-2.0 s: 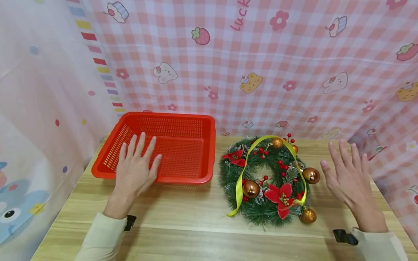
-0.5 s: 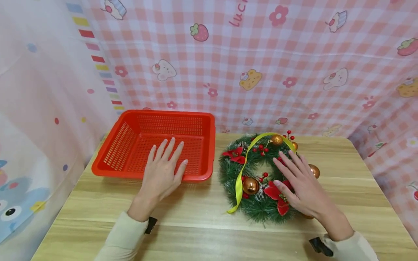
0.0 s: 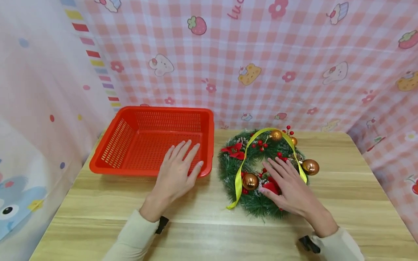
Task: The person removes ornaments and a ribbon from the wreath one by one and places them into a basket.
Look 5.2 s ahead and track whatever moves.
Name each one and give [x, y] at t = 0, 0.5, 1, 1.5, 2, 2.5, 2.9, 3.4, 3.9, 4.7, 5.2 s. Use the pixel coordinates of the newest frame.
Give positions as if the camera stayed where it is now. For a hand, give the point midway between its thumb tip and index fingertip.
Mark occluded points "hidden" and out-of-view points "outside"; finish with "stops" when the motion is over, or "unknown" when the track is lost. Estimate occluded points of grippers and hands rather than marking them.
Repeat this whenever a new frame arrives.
shiny copper ball ornament: [250, 181] [250, 181] [250, 181] [251, 181] [251, 179] [252, 174] [252, 169] [255, 168] [254, 165] [257, 165] [258, 165]
left hand: [200, 153] [226, 162] [247, 173] [253, 178] [252, 175] [252, 171] [253, 167] [256, 165] [254, 162] [257, 162] [259, 161]

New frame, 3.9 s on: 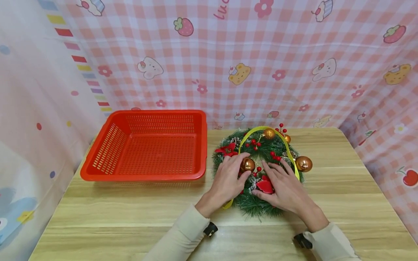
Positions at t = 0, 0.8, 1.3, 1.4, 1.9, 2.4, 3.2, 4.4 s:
shiny copper ball ornament: [248, 165] [250, 165] [252, 165] [254, 165] [249, 163] [237, 160] [198, 152] [167, 148]
left hand: [248, 161] [251, 161] [252, 161] [254, 161] [250, 159] [237, 157] [200, 150] [172, 147]

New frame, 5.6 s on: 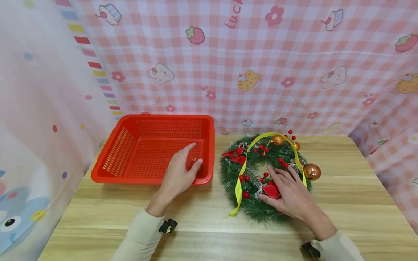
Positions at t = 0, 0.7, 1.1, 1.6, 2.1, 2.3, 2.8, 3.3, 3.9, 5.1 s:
green Christmas wreath: [265, 178] [262, 173] [260, 172] [260, 172] [260, 173] [260, 173] [258, 177] stops
gold glitter ball ornament: hidden hidden hidden [292, 215] [292, 215] [291, 217] [280, 226] [264, 232] [266, 231] [262, 229]
shiny copper ball ornament: [312, 172] [306, 174] [303, 176] [303, 180] hidden hidden hidden [292, 200] stops
left hand: [199, 150] [214, 155] stops
right hand: [260, 178] [252, 173] [250, 171] [284, 147] [280, 152] [281, 153] [281, 161] [282, 165] [270, 146] [276, 147]

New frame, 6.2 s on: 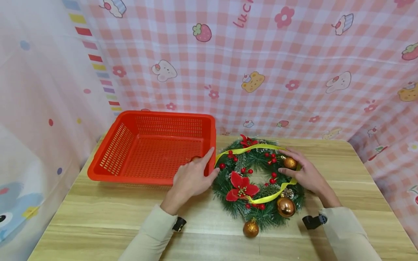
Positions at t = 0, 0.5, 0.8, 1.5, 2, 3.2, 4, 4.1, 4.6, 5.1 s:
gold glitter ball ornament: [251, 229] [250, 229] [245, 224] [246, 226] [246, 226] [247, 222] [251, 219] [252, 218] [260, 212] [259, 208]
left hand: [215, 157] [215, 157] [215, 157] [215, 157] [234, 183] [245, 217] [249, 215] [250, 214] [258, 210] [254, 205]

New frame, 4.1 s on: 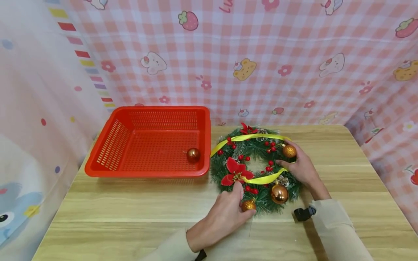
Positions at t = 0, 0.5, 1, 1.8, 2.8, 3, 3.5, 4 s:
gold glitter ball ornament: [248, 207] [256, 200] [254, 196] [196, 153] [172, 146] [172, 146] [181, 165] hidden
left hand: [246, 202] [253, 198] [249, 194] [193, 156] [170, 146] [171, 147] [177, 144] [204, 149]

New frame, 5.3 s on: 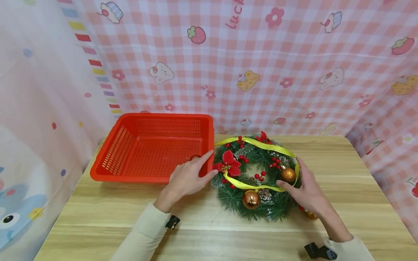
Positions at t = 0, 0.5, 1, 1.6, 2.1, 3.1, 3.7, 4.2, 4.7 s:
green Christmas wreath: [255, 177] [256, 176] [257, 177] [262, 175] [264, 173] stops
shiny copper ball ornament: [251, 199] [251, 199] [251, 200] [251, 194] [248, 187] [248, 187] [248, 185] [252, 184] [260, 182]
left hand: [214, 159] [214, 159] [214, 159] [214, 159] [214, 159] [241, 176] [249, 184] [252, 182] [259, 179]
right hand: [283, 164] [273, 148] [263, 152] [272, 152] [277, 151] unknown

